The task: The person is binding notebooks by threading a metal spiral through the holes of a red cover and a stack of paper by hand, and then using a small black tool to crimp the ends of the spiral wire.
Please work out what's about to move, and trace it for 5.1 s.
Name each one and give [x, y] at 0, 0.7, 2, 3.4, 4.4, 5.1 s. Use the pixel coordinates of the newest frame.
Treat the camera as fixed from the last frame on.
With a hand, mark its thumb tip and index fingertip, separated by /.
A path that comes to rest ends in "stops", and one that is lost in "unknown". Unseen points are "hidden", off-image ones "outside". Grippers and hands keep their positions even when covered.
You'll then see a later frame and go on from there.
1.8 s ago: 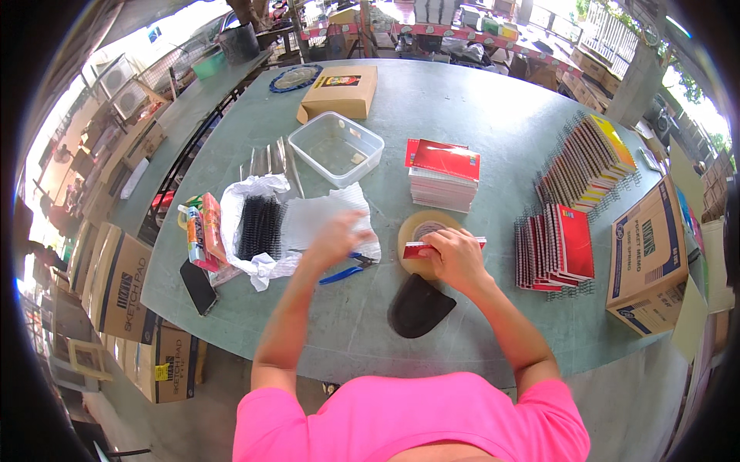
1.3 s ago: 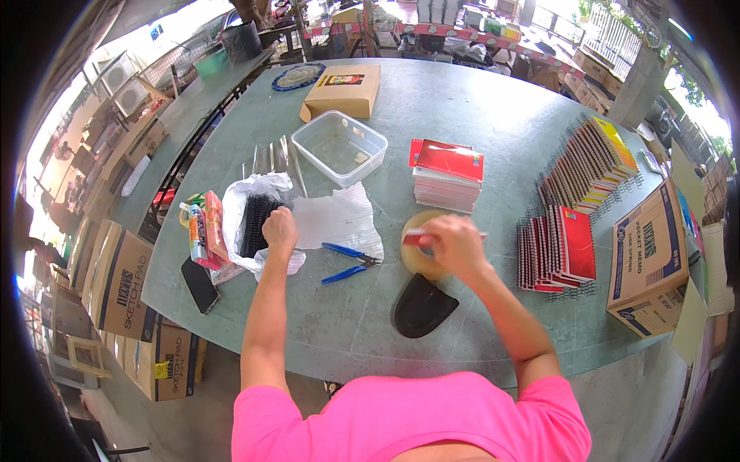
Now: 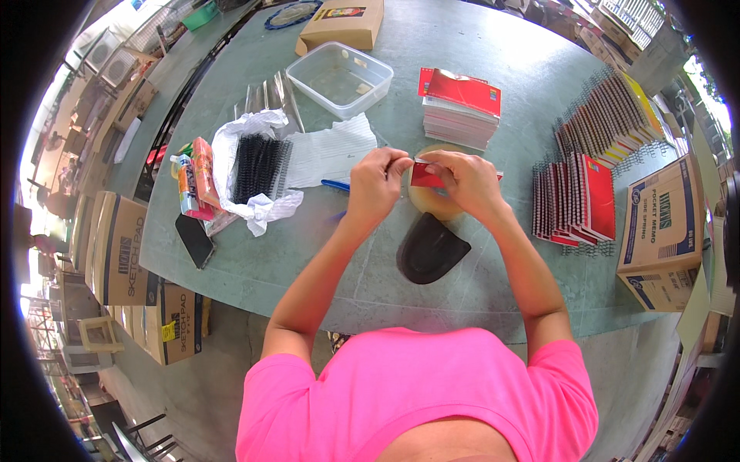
black rounded tool: [430, 249] [430, 249] [419, 197] [450, 237] [436, 259] [436, 259]
black metal spiral wire: [399, 163] [390, 153] [385, 153] [426, 172] [424, 172] [431, 177]
left hand: [409, 162]/[408, 161] [395, 170]/[390, 162] [403, 191]/[415, 166] [446, 222]/[457, 200] [437, 186]/[443, 166] [449, 181]/[449, 165]
right hand: [435, 169]/[424, 160] [418, 169]/[422, 156] [458, 189]/[454, 180] [456, 199]/[448, 183] [464, 186]/[459, 172] [468, 184]/[463, 173]

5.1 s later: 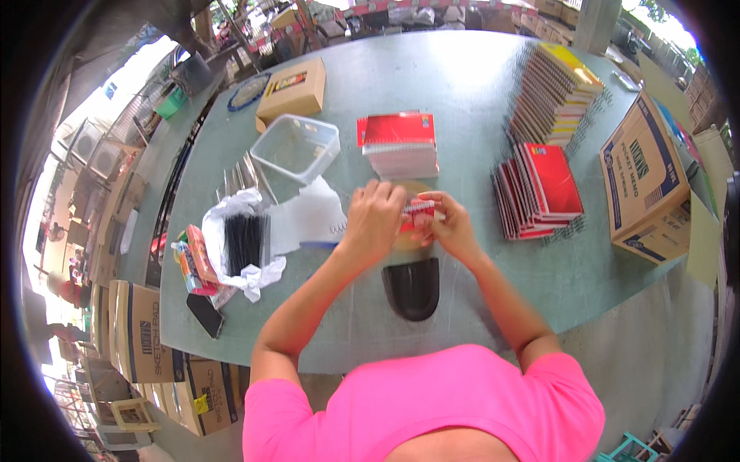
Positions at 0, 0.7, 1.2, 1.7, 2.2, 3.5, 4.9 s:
red-covered notebook: [402, 217] [394, 220] [392, 224] [405, 226] [557, 173] [550, 174] [550, 174]
red-covered notebook: [399, 129] [399, 129] [399, 129] [399, 129] [399, 129] [417, 160] [409, 215]
black metal spiral wire: [387, 216] [384, 216] [383, 217] [405, 219] [538, 173] [532, 177] [532, 177]
left hand: [403, 216]/[400, 201] [426, 211]/[422, 200] [432, 215]/[431, 208] [420, 228]/[422, 210] [437, 218]/[431, 200] [384, 156]/[385, 147] [278, 250]/[267, 252]
right hand: [423, 212]/[416, 204] [424, 215]/[420, 214] [430, 221]/[427, 213] [422, 230]/[415, 212] [543, 205]/[550, 180] [473, 178]/[490, 144] [390, 223]/[391, 218]

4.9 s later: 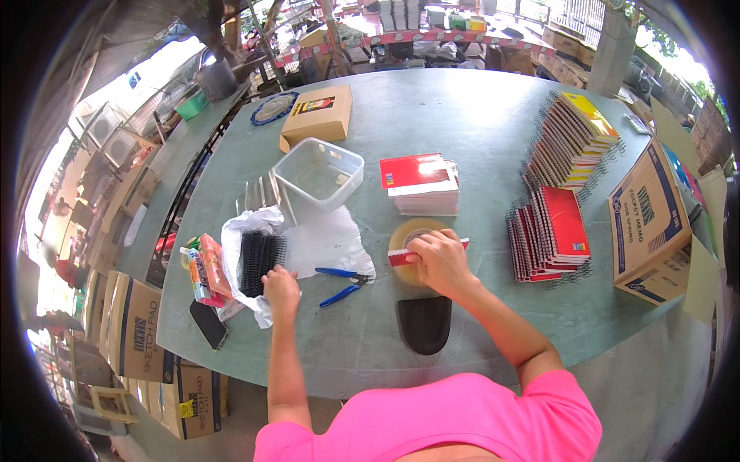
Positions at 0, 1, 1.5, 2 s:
left hand: [291, 270]/[279, 271] [364, 229]/[368, 218] [381, 241]/[381, 236] [377, 241]/[374, 237]
right hand: [409, 257]/[410, 252] [415, 241]/[409, 231] [411, 237]/[404, 230] [393, 238]/[395, 229]

